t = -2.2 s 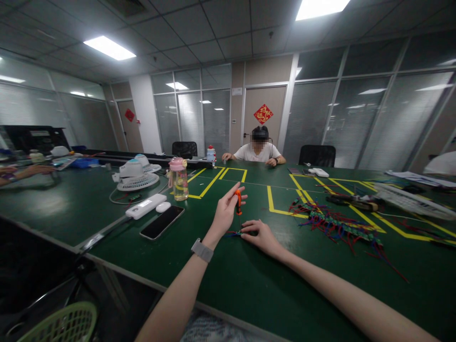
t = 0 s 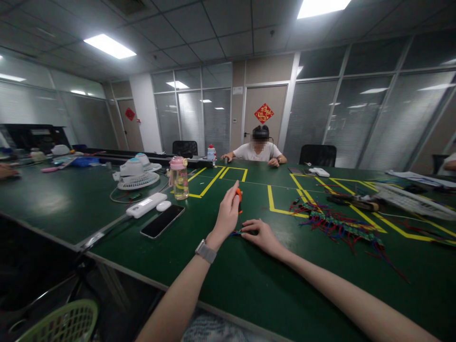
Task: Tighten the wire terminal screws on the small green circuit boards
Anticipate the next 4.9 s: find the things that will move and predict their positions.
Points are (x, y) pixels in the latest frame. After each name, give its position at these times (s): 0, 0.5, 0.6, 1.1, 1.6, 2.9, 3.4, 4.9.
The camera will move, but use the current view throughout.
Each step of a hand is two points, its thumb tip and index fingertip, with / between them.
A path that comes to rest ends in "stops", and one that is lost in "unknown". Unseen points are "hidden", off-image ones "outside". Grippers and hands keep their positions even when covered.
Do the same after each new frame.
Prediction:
left hand: (238, 196)/(241, 183) (247, 201)/(247, 190) (245, 200)/(246, 191) (246, 200)/(246, 188) (241, 195)/(245, 186) (244, 198)/(247, 190) (243, 197)/(245, 190) (244, 195)/(244, 187)

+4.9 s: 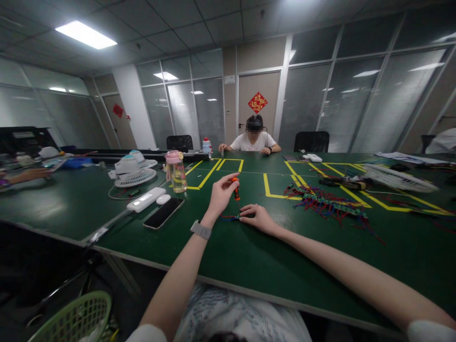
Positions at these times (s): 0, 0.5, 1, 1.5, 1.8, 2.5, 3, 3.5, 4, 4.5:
left hand: (239, 183)/(239, 174) (235, 175)/(238, 170) (234, 178)/(235, 171) (235, 178)/(237, 172) (235, 179)/(236, 171) (232, 177)/(235, 169) (233, 177)/(234, 169) (233, 177)/(233, 169) (231, 176)/(233, 170) (237, 179)/(239, 172)

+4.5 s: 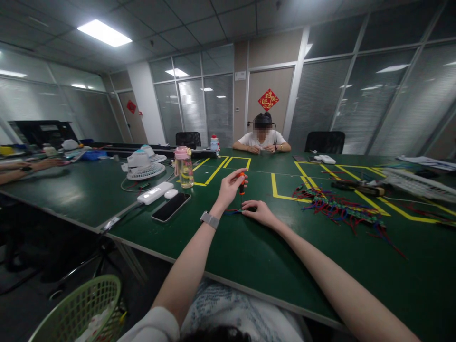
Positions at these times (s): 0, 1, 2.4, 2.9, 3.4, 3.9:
orange and black screwdriver: (242, 185) (241, 186) (239, 185) (234, 183) (218, 177) (231, 204)
left hand: (244, 176)/(246, 170) (243, 176)/(246, 171) (240, 174)/(242, 167) (233, 173)/(232, 166) (222, 170)/(221, 162) (239, 213)/(241, 210)

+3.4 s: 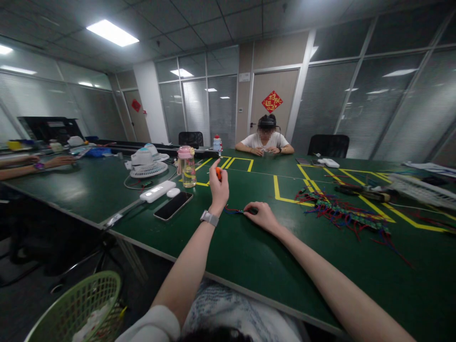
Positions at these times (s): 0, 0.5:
orange and black screwdriver: (220, 177) (232, 205)
left hand: (225, 171)/(224, 162) (240, 214)/(243, 211)

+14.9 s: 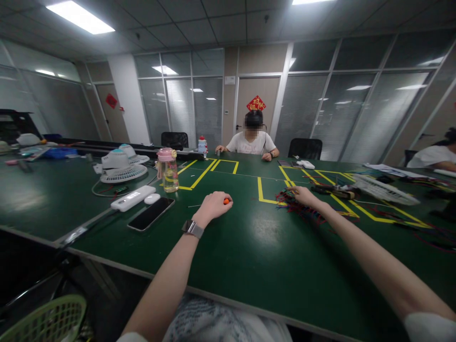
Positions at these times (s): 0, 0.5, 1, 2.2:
orange and black screwdriver: (217, 202) (218, 202) (218, 203) (217, 190)
small green circuit board with red and blue wires: hidden hidden (276, 191) (235, 226)
left hand: (232, 202)/(231, 203) (232, 202)/(231, 203) (233, 202)/(232, 204) (221, 179)/(222, 178)

